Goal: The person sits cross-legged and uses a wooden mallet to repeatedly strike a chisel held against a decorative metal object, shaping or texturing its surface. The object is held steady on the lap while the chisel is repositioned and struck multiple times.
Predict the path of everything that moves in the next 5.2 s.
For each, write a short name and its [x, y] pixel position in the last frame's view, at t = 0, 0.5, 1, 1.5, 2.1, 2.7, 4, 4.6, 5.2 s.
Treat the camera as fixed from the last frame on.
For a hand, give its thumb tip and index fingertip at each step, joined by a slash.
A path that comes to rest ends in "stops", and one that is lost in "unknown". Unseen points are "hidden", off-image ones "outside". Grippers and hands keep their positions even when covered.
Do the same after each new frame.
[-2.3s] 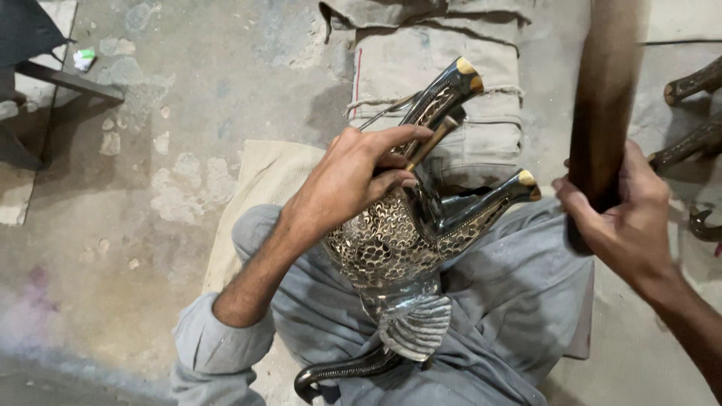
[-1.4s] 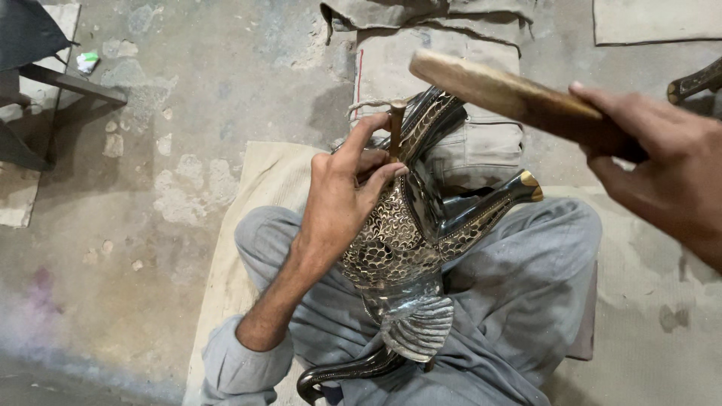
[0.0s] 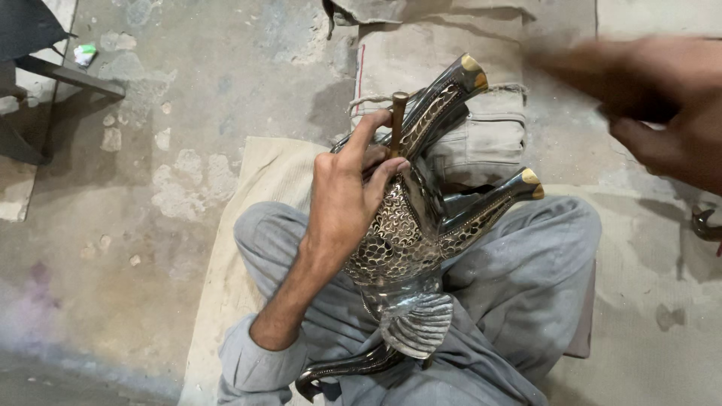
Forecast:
wooden mallet: [592, 77] [583, 48] [623, 61] [618, 60] [571, 87] [528, 79] [535, 81] [529, 57] [503, 42]
small metal chisel: [397, 124] [399, 123] [398, 122] [400, 120] [402, 118] [405, 120] [409, 122] [382, 122] [385, 120]
left hand: [403, 159]/[390, 114] [401, 159]/[387, 111] [397, 159]/[388, 111] [398, 156]/[390, 107] [400, 157]/[391, 108] [403, 159]/[393, 108] [405, 160]/[398, 111] [394, 157]/[369, 105] [387, 154]/[370, 109]
right hand: [602, 117]/[572, 57] [621, 102]/[609, 27] [621, 109]/[586, 50] [599, 91]/[618, 21] [614, 129]/[580, 82] [610, 128]/[578, 61] [612, 131]/[580, 58] [609, 119]/[588, 40] [587, 78]/[563, 4]

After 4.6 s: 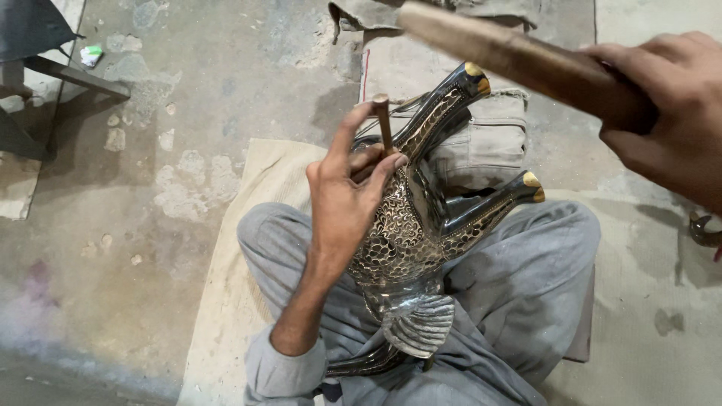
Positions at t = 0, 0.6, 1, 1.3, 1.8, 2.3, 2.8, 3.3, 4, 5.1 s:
wooden mallet: [530, 64] [505, 49] [601, 30] [606, 34] [516, 46] [515, 69] [520, 72] [520, 77] [593, 56] [600, 54]
small metal chisel: [385, 125] [387, 124] [388, 124] [390, 124] [394, 120] [396, 116] [397, 116] [399, 116] [400, 116] [399, 123]
left hand: [396, 160]/[372, 109] [389, 157]/[374, 112] [397, 155]/[376, 116] [397, 154]/[379, 116] [392, 156]/[379, 109] [397, 149]/[382, 101] [398, 153]/[382, 106] [399, 151]/[386, 104] [397, 155]/[387, 105] [403, 159]/[384, 112]
right hand: [608, 125]/[587, 48] [586, 85]/[564, 13] [602, 57]/[594, 5] [605, 68]/[588, 14] [639, 85]/[600, 31] [615, 88]/[571, 33] [617, 96]/[577, 39] [617, 108]/[576, 46] [613, 102]/[565, 38] [596, 99]/[576, 45]

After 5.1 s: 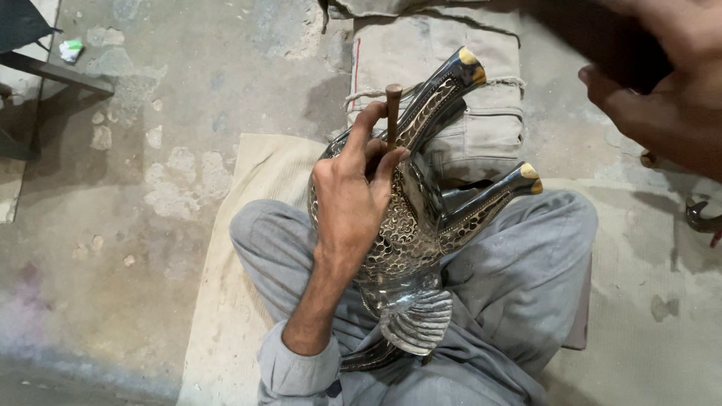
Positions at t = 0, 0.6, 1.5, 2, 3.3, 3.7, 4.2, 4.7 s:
wooden mallet: [598, 39] [589, 44] [507, 91] [547, 82] [500, 24] [482, 56] [484, 60] [487, 64]
small metal chisel: [393, 115] [400, 115] [409, 118] [371, 91] [377, 97] [380, 98] stops
left hand: [398, 152]/[377, 103] [396, 155]/[390, 104] [403, 155]/[403, 105] [374, 132]/[368, 81] [376, 135]/[373, 90] [377, 136]/[376, 89] stops
right hand: [594, 86]/[574, 30] [570, 87]/[578, 4] [603, 125]/[576, 69] [582, 154]/[597, 89] [560, 77]/outside [565, 99]/[519, 30] [569, 104]/[523, 37] [566, 113]/[524, 46]

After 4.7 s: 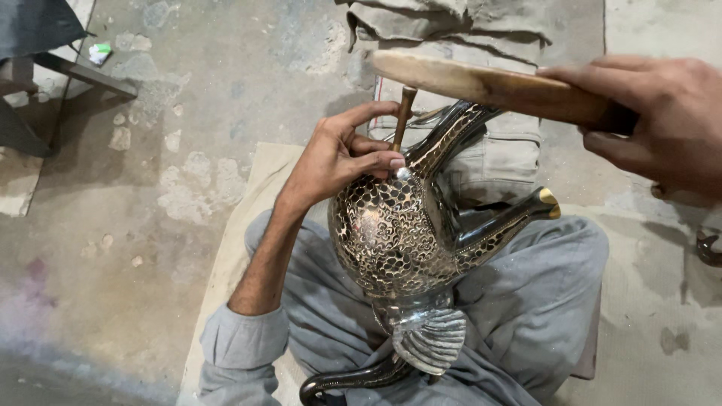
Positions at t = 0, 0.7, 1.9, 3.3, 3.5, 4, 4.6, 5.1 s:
wooden mallet: [505, 90] [583, 62] [535, 83] [581, 95] [594, 63] [532, 108] [538, 127] [535, 120]
small metal chisel: [403, 118] [407, 119] [412, 119] [416, 116] [412, 116] [418, 111] [435, 124] [433, 120]
left hand: [396, 156]/[399, 106] [398, 157]/[404, 104] [401, 159]/[408, 106] [405, 152]/[416, 105] [401, 157]/[409, 109] [410, 147]/[419, 85] [417, 158]/[436, 112] [418, 161]/[433, 114]
right hand: [581, 141]/[542, 75] [580, 121]/[601, 56] [585, 140]/[575, 66] [570, 141]/[574, 87] [579, 126]/[586, 68] [587, 163]/[577, 100] [570, 197]/[583, 133] [589, 186]/[585, 119]

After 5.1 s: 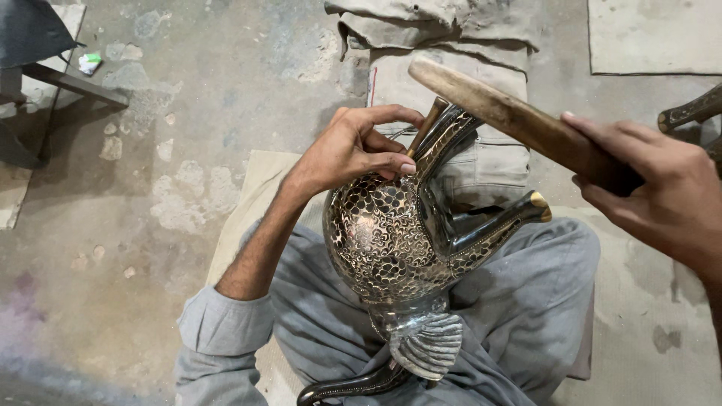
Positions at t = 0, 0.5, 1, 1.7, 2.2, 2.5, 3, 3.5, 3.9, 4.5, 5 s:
wooden mallet: [525, 124] [521, 120] [525, 128] [572, 150] [590, 129] [532, 153] [576, 170] [571, 182] [584, 156] [554, 140] [527, 156]
small metal chisel: [425, 126] [426, 128] [427, 131] [432, 135] [434, 137] [434, 136] [437, 138] [436, 137] [437, 136] [442, 138] [443, 143]
left hand: [411, 166]/[425, 119] [413, 167]/[427, 119] [409, 168]/[426, 120] [406, 172]/[426, 125] [407, 173]/[429, 126] [412, 171]/[433, 128] [411, 173]/[435, 127] [408, 168]/[433, 124] [411, 169]/[434, 125] [416, 170]/[439, 128] [420, 173]/[443, 134]
right hand: [579, 189]/[573, 123] [578, 187]/[568, 119] [580, 194]/[572, 128] [562, 206]/[580, 148] [566, 202]/[589, 143] [568, 222]/[569, 155] [558, 215]/[574, 160] [560, 225]/[574, 169] [572, 209]/[602, 154] [565, 213]/[591, 157] [546, 229]/[557, 173]

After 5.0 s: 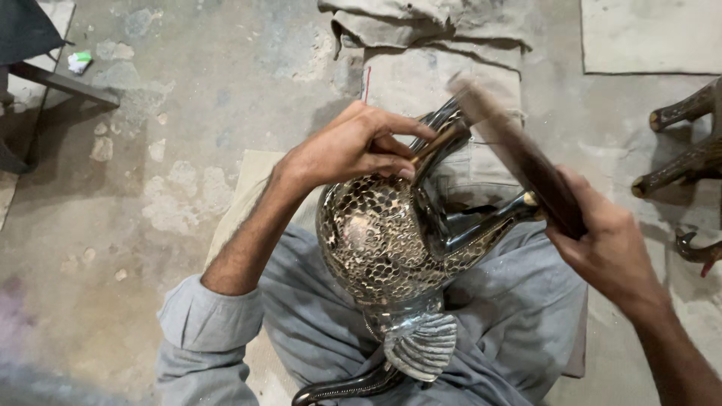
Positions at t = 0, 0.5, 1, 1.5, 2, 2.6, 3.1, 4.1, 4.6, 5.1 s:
wooden mallet: [521, 156] [626, 183] [530, 158] [553, 164] [550, 163] [568, 181] [564, 192] [546, 221] [523, 206] [522, 204]
small metal chisel: [438, 142] [437, 141] [436, 131] [446, 150] [446, 146] [446, 147] [447, 149] [450, 154] stops
left hand: [415, 173]/[438, 133] [408, 170]/[430, 131] [416, 162]/[436, 126] [415, 171]/[446, 137] [418, 179]/[441, 137] [419, 177]/[442, 135] [417, 179]/[442, 138] [417, 182]/[446, 143] stops
right hand: [540, 228]/[550, 172] [561, 200]/[570, 187] [538, 234]/[560, 179] [517, 254]/[542, 221] [531, 243]/[559, 206] [524, 256]/[544, 231] [520, 260]/[537, 252] [515, 275]/[540, 226] [509, 282]/[535, 242] [505, 282]/[527, 253]

